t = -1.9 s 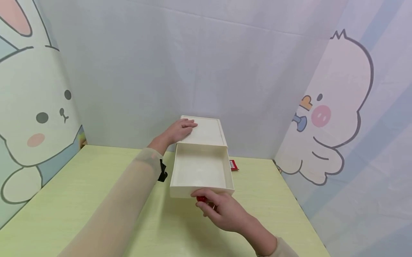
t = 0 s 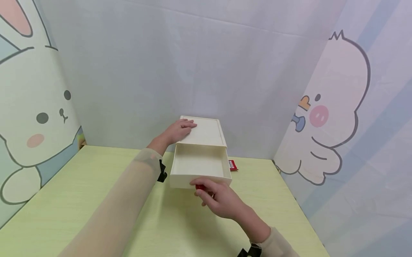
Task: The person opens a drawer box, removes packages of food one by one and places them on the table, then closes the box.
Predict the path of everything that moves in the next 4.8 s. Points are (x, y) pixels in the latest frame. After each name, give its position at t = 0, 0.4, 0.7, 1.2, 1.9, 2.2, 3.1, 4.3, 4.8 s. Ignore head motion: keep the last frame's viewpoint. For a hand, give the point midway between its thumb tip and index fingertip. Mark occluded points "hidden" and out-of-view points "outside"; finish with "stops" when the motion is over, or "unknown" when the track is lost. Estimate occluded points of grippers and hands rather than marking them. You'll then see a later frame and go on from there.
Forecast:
white top drawer with red knob: (200, 167) (200, 165) (200, 165) (200, 163) (201, 161) (200, 159) (199, 155) (199, 151) (199, 151)
right hand: (193, 192) (192, 189) (192, 188) (192, 184) (192, 179) (192, 176) (193, 169) (193, 160) (194, 158)

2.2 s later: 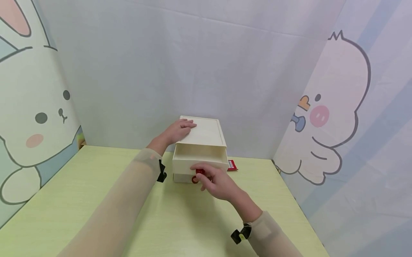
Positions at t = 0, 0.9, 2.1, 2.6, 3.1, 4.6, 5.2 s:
white top drawer with red knob: (200, 159) (199, 155) (199, 151) stops
right hand: (192, 176) (193, 169) (193, 160) (194, 158) (193, 158) (192, 172) (192, 175)

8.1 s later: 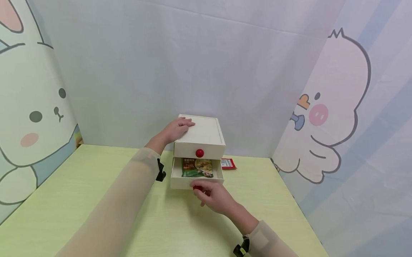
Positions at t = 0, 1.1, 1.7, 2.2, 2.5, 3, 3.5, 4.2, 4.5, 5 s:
white middle drawer with red knob: (197, 176) (198, 178) (198, 181) (198, 182) (198, 183) (197, 185) stops
right hand: (191, 193) (191, 200) (192, 205) (191, 209) (191, 212) (192, 216) (192, 220) (192, 222) (191, 229) (191, 206)

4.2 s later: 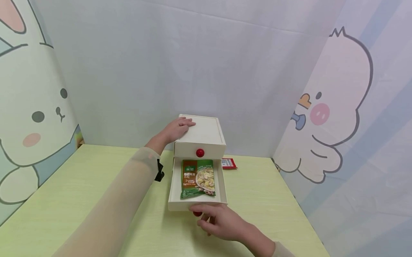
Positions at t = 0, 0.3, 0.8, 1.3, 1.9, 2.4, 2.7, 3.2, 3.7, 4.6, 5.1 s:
green and brown food packet: (198, 178) (198, 178) (198, 178) (198, 178) (198, 178) (198, 178) (194, 177) (195, 178) (196, 178) (195, 172) (196, 170)
right hand: (192, 221) (191, 229) (191, 205) (188, 183) (193, 184) (194, 182) (196, 184) (195, 185) (197, 186) (200, 181) (200, 173)

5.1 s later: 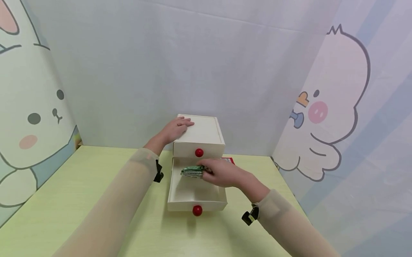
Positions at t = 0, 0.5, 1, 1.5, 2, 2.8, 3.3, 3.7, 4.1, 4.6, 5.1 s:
green and brown food packet: (196, 171) (203, 166) (218, 159) (238, 160) (251, 166) (256, 186) (256, 188) (255, 187) (254, 181) (251, 174) (249, 170)
right hand: (199, 174) (207, 167) (226, 162) (246, 161) (257, 164) (259, 193) (256, 196) (253, 194) (254, 186) (253, 180) (252, 175)

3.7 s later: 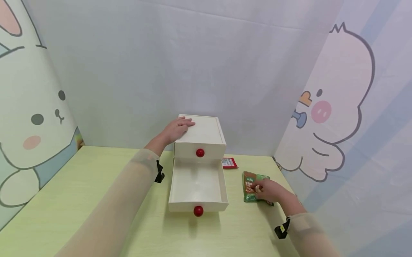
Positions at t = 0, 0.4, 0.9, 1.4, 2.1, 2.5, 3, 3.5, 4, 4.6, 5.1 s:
green and brown food packet: (257, 187) (255, 181) (252, 174) (250, 170) (249, 167) stops
right hand: (255, 194) (256, 186) (255, 179) (253, 175) (251, 172) (252, 171) (251, 171) (250, 171) (252, 173) (252, 174) (252, 167)

